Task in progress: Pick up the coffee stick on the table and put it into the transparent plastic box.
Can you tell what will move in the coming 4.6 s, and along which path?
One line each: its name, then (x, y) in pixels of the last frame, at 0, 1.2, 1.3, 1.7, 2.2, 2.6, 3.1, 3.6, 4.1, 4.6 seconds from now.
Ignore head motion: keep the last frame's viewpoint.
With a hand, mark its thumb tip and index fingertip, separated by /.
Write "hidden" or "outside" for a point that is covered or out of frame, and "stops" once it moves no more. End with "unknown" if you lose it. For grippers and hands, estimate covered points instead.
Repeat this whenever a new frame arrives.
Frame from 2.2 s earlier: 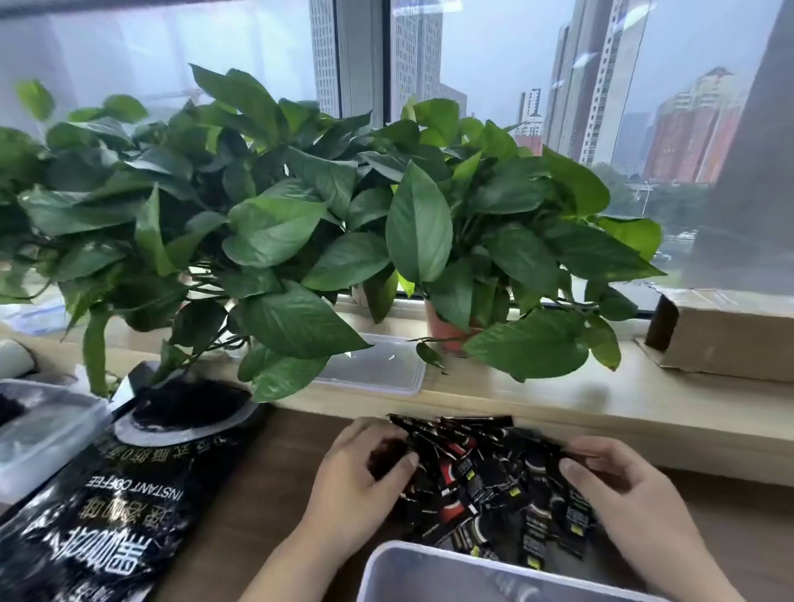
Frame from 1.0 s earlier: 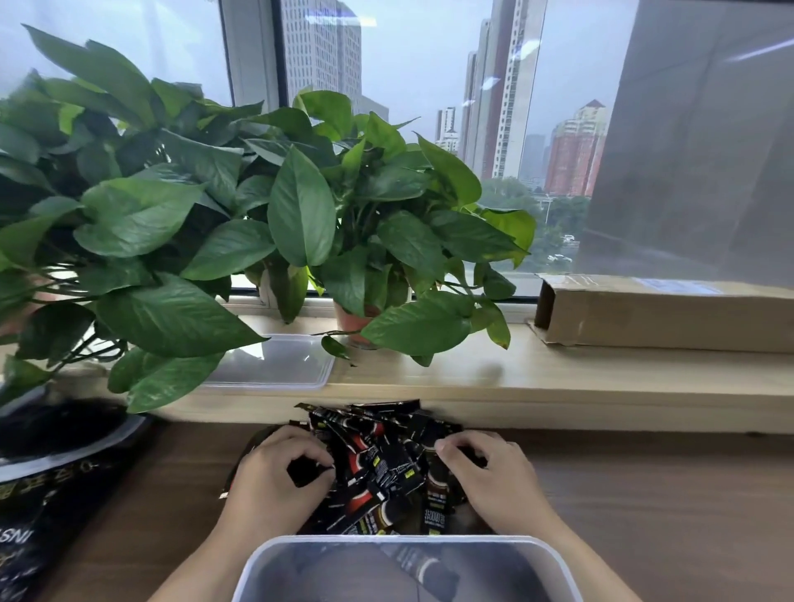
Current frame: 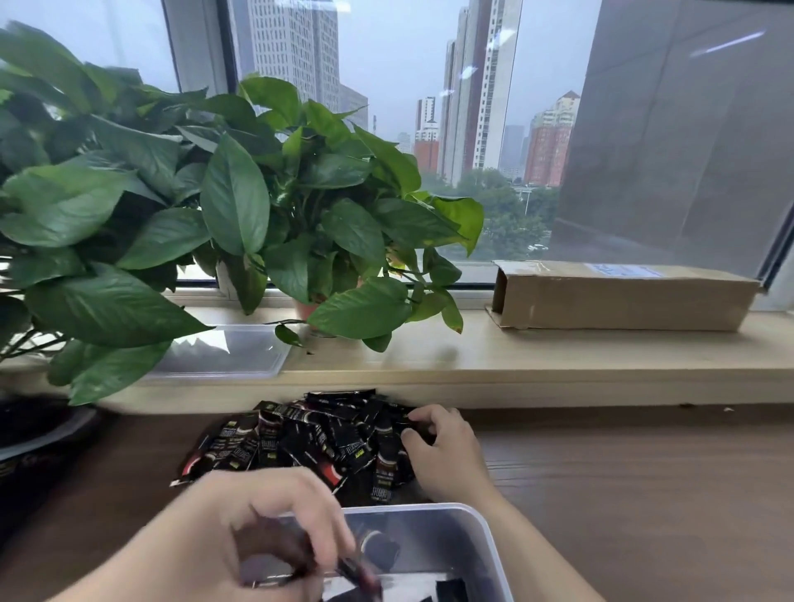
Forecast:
bunch of black coffee sticks: hidden (272, 450) (267, 446) (251, 415) (240, 396) (311, 516) outside stops
bunch of black coffee sticks: hidden (396, 451) (398, 451) (416, 438) (419, 413) (448, 441) outside stops
bunch of black coffee sticks: hidden hidden hidden hidden hidden hidden hidden hidden (265, 437) (244, 420)
bunch of black coffee sticks: hidden hidden hidden hidden hidden hidden hidden hidden (358, 427) (367, 408)
left hand: (350, 544)/(339, 549) (273, 476)/(279, 452) (262, 469)/(272, 450) (235, 433)/(242, 420) (208, 403)/(206, 398) (232, 537)/(222, 507) (235, 475)/(248, 489) (290, 469)/(270, 434) (266, 454)/(276, 425) (246, 430)/(255, 410)
right hand: (406, 429)/(405, 415) (389, 461)/(402, 422) (394, 452)/(406, 422) (423, 420)/(420, 411) (437, 404)/(440, 391) (458, 407)/(432, 379) (395, 559)/(364, 507) (393, 440)/(392, 417) (327, 457)/(347, 396) (368, 417)/(375, 420)

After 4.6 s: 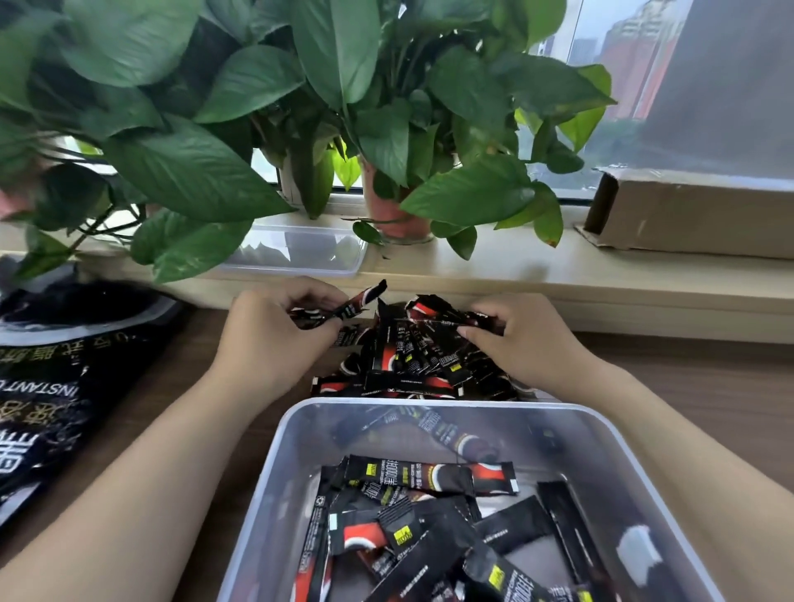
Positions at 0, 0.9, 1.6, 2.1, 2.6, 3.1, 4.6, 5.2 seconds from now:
bunch of black coffee sticks: (335, 310) (466, 556) hidden hidden hidden hidden hidden hidden
bunch of black coffee sticks: (453, 318) (540, 369) (490, 554) (490, 554) (490, 554) (490, 554) hidden hidden
bunch of black coffee sticks: hidden hidden (320, 357) (322, 347) (307, 286) (370, 541) stops
bunch of black coffee sticks: hidden hidden hidden (479, 353) (490, 339) (509, 297) (454, 559) (454, 559)
bunch of black coffee sticks: hidden hidden hidden hidden hidden hidden (346, 356) (401, 393)
bunch of black coffee sticks: hidden hidden hidden hidden hidden hidden (482, 353) (526, 346)
left hand: (333, 324)/(346, 302) (382, 495)/(417, 454) (339, 378)/(302, 368) (317, 355)/(306, 352) (344, 337)/(325, 299) (369, 321)/(346, 328) (345, 370)/(329, 361) (396, 418)/(387, 375)
right hand: (459, 324)/(465, 329) (542, 437)/(536, 410) (497, 312)/(500, 323) (455, 367)/(470, 335) (488, 345)/(489, 344) (515, 305)/(512, 301) (468, 371)/(470, 335) (519, 331)/(510, 320)

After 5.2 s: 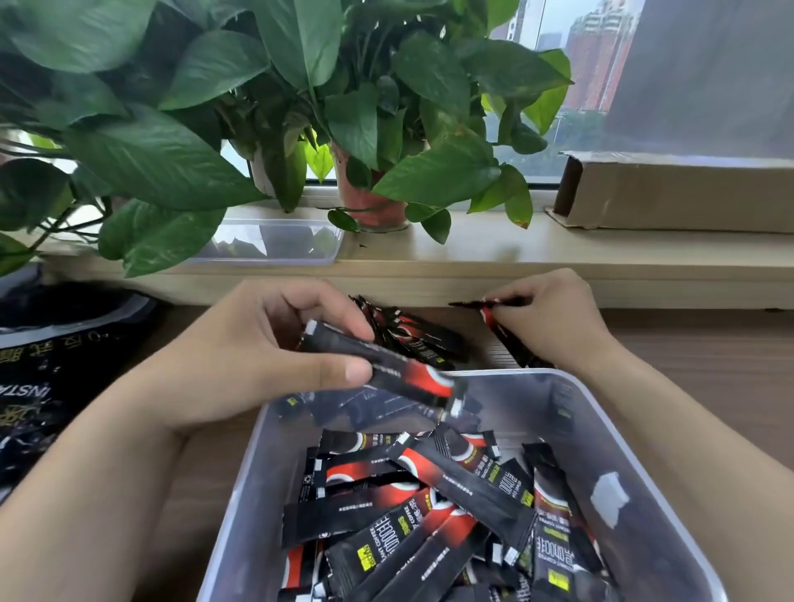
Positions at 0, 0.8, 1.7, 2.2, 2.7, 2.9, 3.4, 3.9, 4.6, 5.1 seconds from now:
bunch of black coffee sticks: (382, 369) (377, 468) (377, 468) (377, 468) (377, 468) (377, 468) (377, 468) hidden hidden hidden
bunch of black coffee sticks: (502, 323) (472, 529) (472, 529) (472, 529) (472, 529) (472, 529) (472, 529) hidden hidden hidden
bunch of black coffee sticks: hidden (341, 343) (348, 352) (352, 354) (357, 328) (345, 304) (356, 326) (339, 516) stops
black and red coffee stick: hidden (565, 395) hidden hidden (524, 368) (556, 358) (561, 358) (558, 528) stops
left hand: (376, 386)/(367, 346) (370, 369)/(358, 318) (378, 384)/(374, 331) (366, 363)/(366, 339) (347, 335)/(348, 326) (333, 317)/(335, 316) (354, 336)/(357, 327) (395, 374)/(406, 358) (381, 381)/(380, 315) (348, 335)/(356, 320)
right hand: (495, 307)/(485, 297) (507, 322)/(477, 307) (474, 436)/(448, 325) (479, 359)/(467, 330) (518, 366)/(529, 358) (520, 330)/(520, 331) (533, 333)/(481, 296) (495, 379)/(458, 349) (420, 384)/(410, 314) (462, 339)/(452, 328)

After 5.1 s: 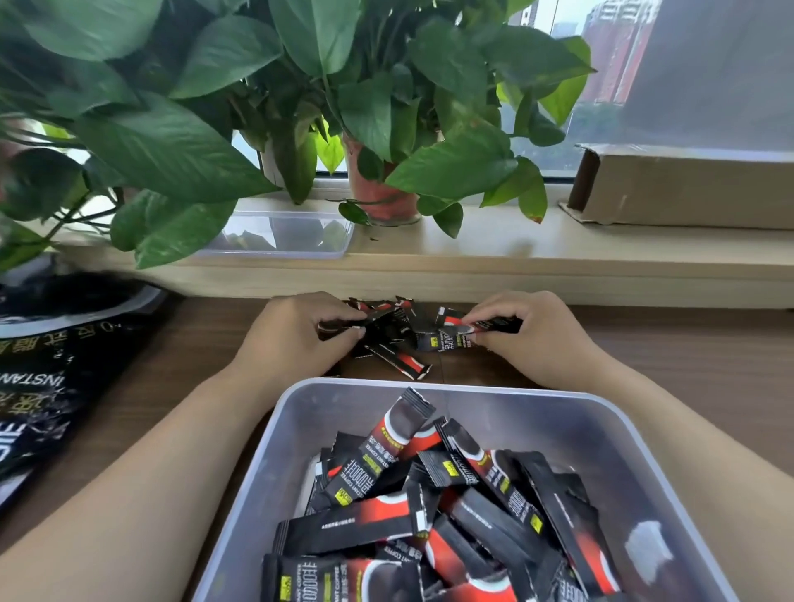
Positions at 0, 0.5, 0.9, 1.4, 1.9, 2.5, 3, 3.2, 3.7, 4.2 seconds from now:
black and red coffee stick: (354, 323) (372, 340) (325, 454) stops
bunch of black coffee sticks: (469, 328) (477, 318) (481, 297) (550, 338) (505, 478) stops
bunch of black coffee sticks: hidden (474, 352) (474, 352) (474, 352) (474, 352) (475, 336) (517, 334) (511, 458) (521, 515) (521, 515)
black and red coffee stick: hidden (333, 357) (333, 357) hidden hidden (328, 345) (322, 323) (303, 300) (408, 454) (408, 454)
bunch of black coffee sticks: hidden hidden hidden hidden hidden hidden hidden hidden (488, 349) (480, 311)
left hand: (357, 329)/(366, 314) (329, 289)/(325, 311) (376, 321)/(370, 363) (323, 426)/(419, 354) (318, 438)/(405, 365) (343, 297)/(324, 300) (316, 332)/(311, 329) (329, 294)/(309, 284) (367, 287)/(367, 283) (374, 341)/(385, 319)
right hand: (473, 336)/(462, 325) (482, 316)/(475, 311) (476, 298)/(469, 289) (571, 358)/(532, 346) (483, 308)/(473, 293) (468, 349)/(476, 347) (519, 349)/(506, 350) (527, 440)/(472, 405) (475, 344)/(483, 324) (480, 301)/(480, 318)

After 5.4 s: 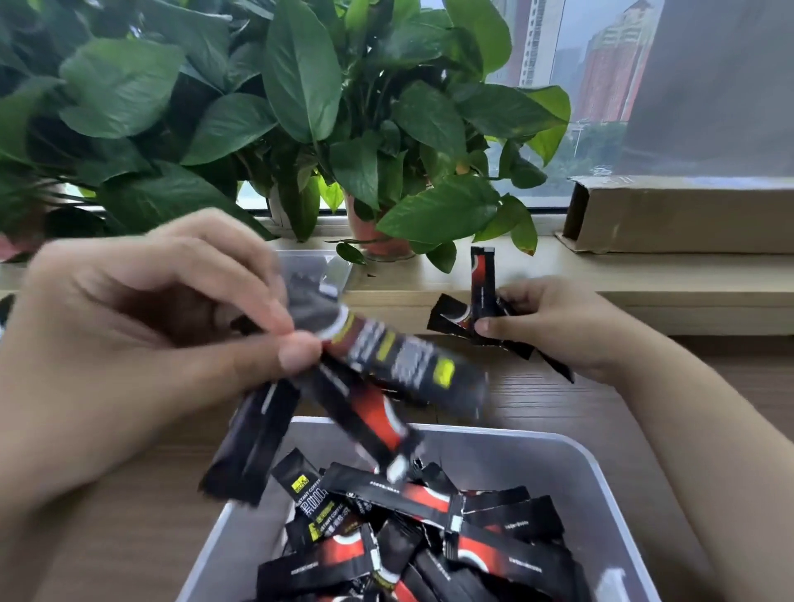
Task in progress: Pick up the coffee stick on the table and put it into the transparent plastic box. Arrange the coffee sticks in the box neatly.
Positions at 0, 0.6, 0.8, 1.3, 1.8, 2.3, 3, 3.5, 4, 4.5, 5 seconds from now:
transparent plastic box: (419, 528) (419, 528) (419, 528) (419, 528) (419, 528) (419, 528) (449, 569) (485, 538) (490, 522) stops
bunch of black coffee sticks: (341, 379) (359, 568) (359, 568) (359, 568) (359, 568) (359, 568) hidden hidden hidden hidden hidden
bunch of black coffee sticks: (490, 317) (447, 532) (485, 550) (485, 550) (485, 550) (485, 550) hidden hidden hidden hidden hidden
black and red coffee stick: hidden (394, 385) (401, 381) (364, 382) (321, 324) (440, 416) outside outside hidden hidden hidden
black and red coffee stick: hidden (388, 408) (388, 408) (382, 392) (371, 346) (565, 504) (515, 540) hidden hidden hidden hidden
pair of black and red coffee sticks: hidden hidden hidden hidden hidden hidden hidden hidden (422, 423) (405, 385) (410, 390)
bunch of black coffee sticks: hidden hidden hidden hidden hidden hidden hidden hidden (533, 455) (546, 439) (534, 446)
left hand: (307, 350)/(277, 325) (338, 361)/(332, 364) (382, 398)/(407, 359) (346, 386)/(366, 383) (346, 358)/(332, 345) (465, 430)/(442, 477) outside/(409, 497) (426, 543)/(477, 441) (429, 443)/(434, 409) (408, 394)/(411, 368) (402, 394)/(408, 375)
right hand: (476, 330)/(470, 321) (428, 577)/(414, 478) (446, 493)/(440, 449) (516, 431)/(508, 447) (522, 448)/(506, 423) (547, 438)/(544, 402) outside/(545, 515) (491, 556)/(463, 446) (503, 490)/(485, 427) (512, 421)/(505, 396) (507, 441)/(485, 416)

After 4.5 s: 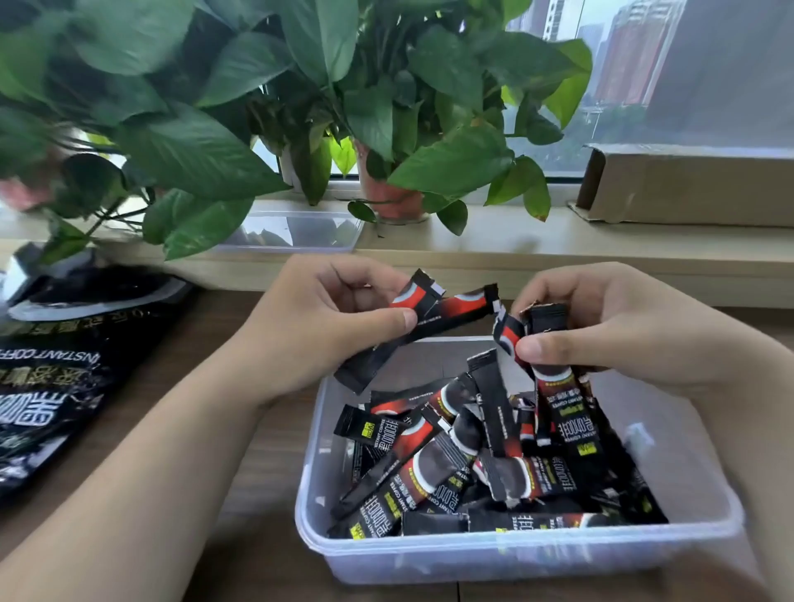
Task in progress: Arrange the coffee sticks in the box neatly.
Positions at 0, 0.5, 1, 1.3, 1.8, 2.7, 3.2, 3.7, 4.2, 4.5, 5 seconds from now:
pair of black and red coffee sticks: (416, 320) (421, 326) (428, 328) (445, 329) (458, 327) (437, 298) (450, 331) (441, 311) (445, 271) (431, 286) (439, 302)
bunch of black coffee sticks: (552, 372) (540, 382) (547, 361) (547, 357) (580, 348) (513, 341) (511, 312) (515, 307) (493, 301) (494, 296) (498, 305)
left hand: (418, 330)/(422, 303) (412, 329)/(419, 311) (432, 336)/(434, 312) (452, 335)/(448, 316) (452, 339)/(458, 317) (427, 321)/(417, 311) (455, 355)/(440, 330) (429, 315)/(441, 291) (420, 289)/(433, 261) (430, 301)/(435, 276) (433, 308)/(453, 270)
right hand: (519, 353)/(513, 336) (513, 376)/(492, 355) (510, 359)/(505, 341) (503, 358)/(512, 363) (531, 369)/(542, 348) (513, 347)/(502, 318) (486, 340)/(497, 302) (495, 316)/(510, 291) (528, 323)/(533, 316) (518, 286)/(549, 273) (511, 291)/(553, 232)

